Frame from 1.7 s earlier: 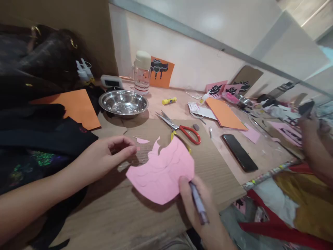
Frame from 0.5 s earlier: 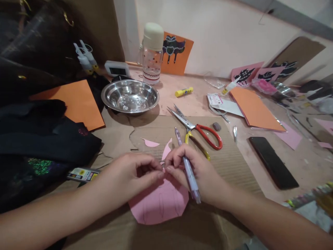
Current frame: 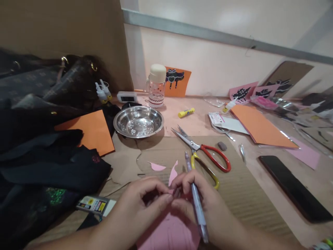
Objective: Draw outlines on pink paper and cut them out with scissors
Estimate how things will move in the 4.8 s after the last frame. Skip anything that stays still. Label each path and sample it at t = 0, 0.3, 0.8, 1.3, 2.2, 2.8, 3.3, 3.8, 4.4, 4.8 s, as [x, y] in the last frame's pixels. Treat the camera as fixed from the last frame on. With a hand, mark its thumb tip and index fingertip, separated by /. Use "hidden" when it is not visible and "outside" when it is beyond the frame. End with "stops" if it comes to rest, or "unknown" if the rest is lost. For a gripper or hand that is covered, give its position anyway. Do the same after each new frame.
purple mechanical pencil: [197, 199] [193, 195] [197, 192] [196, 194] [197, 193] [192, 193] [193, 187] [189, 188] [181, 185] [179, 185]
left hand: [172, 195]/[172, 203] [173, 194]/[170, 202] [172, 192]/[171, 197] [169, 196]/[168, 204] [176, 201]/[173, 209] [168, 195]/[168, 201] [166, 197]/[165, 204] [167, 199]/[164, 205] [146, 239]/[161, 213] [151, 237]/[164, 209]
right hand: [171, 204]/[187, 197] [172, 203]/[185, 201] [176, 195]/[188, 189] [176, 200]/[187, 192] [170, 209]/[187, 191] [174, 198]/[182, 189] [176, 190]/[182, 184] [172, 195]/[178, 190] [177, 193]/[174, 192] [174, 197]/[173, 198]

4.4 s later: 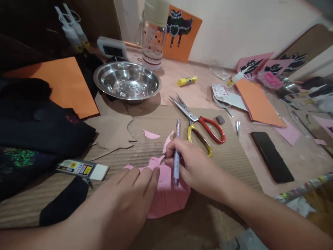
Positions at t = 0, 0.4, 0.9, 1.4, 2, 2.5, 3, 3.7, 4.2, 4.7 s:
purple mechanical pencil: [177, 153] [175, 152] [174, 152] [189, 158] [187, 161] [184, 154] [181, 155] [190, 158] [191, 174] [191, 180]
left hand: [139, 197]/[154, 176] [144, 195]/[158, 173] [146, 193]/[157, 175] [145, 196]/[158, 175] [144, 194]/[160, 172] [144, 196]/[158, 174] [141, 197]/[157, 176] [161, 175]/[167, 171] [165, 171]/[166, 172] [160, 175]/[158, 184]
right hand: [171, 160]/[169, 159] [168, 164]/[167, 164] [169, 163]/[165, 163] [176, 163]/[181, 165] [174, 163]/[181, 165] [171, 161]/[176, 160] [168, 161]/[174, 158] [173, 162]/[183, 156] [173, 176]/[179, 176] unknown

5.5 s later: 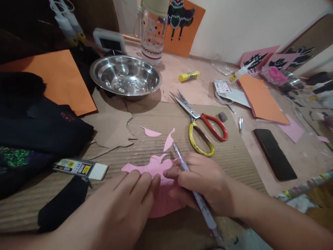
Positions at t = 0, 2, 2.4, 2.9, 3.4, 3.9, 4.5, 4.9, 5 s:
pink paper cutout with drawn outlines: [161, 188] [159, 188] [160, 189] [156, 189] [156, 187] [160, 184] [162, 185] [163, 192] [164, 199]
purple mechanical pencil: [195, 190] hidden [203, 204] [174, 180] [182, 206] outside outside outside outside
left hand: [145, 199]/[153, 187] [139, 202]/[150, 185] [133, 194]/[152, 184] unknown

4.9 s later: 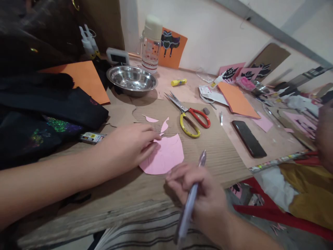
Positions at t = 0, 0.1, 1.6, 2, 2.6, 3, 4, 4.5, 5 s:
pink paper cutout with drawn outlines: [161, 154] [162, 155] [160, 152] [158, 155] [160, 155] [160, 154] [167, 146] [164, 150] [164, 153]
purple mechanical pencil: [191, 197] [198, 182] [185, 140] [178, 144] [179, 143] [178, 141] [151, 95] [186, 101] [172, 116]
left hand: [156, 145]/[157, 146] [159, 147]/[165, 149] [153, 141]/[152, 143] [150, 143]/[147, 148] unknown
right hand: [171, 181]/[184, 191] [173, 165]/[192, 170] [172, 130]/[170, 130] [170, 136]/[166, 137] [168, 139]/[165, 141] [168, 137]/[164, 138] [146, 86]/[146, 89] [175, 97]/[176, 98] [180, 116]/[176, 112]

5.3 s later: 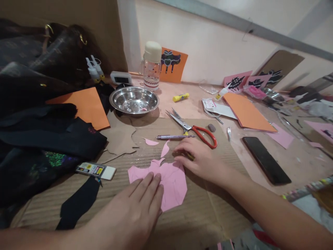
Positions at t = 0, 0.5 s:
pink paper cutout with drawn outlines: [163, 185] [164, 192]
right hand: [176, 157]/[175, 153] [178, 191]/[166, 167]

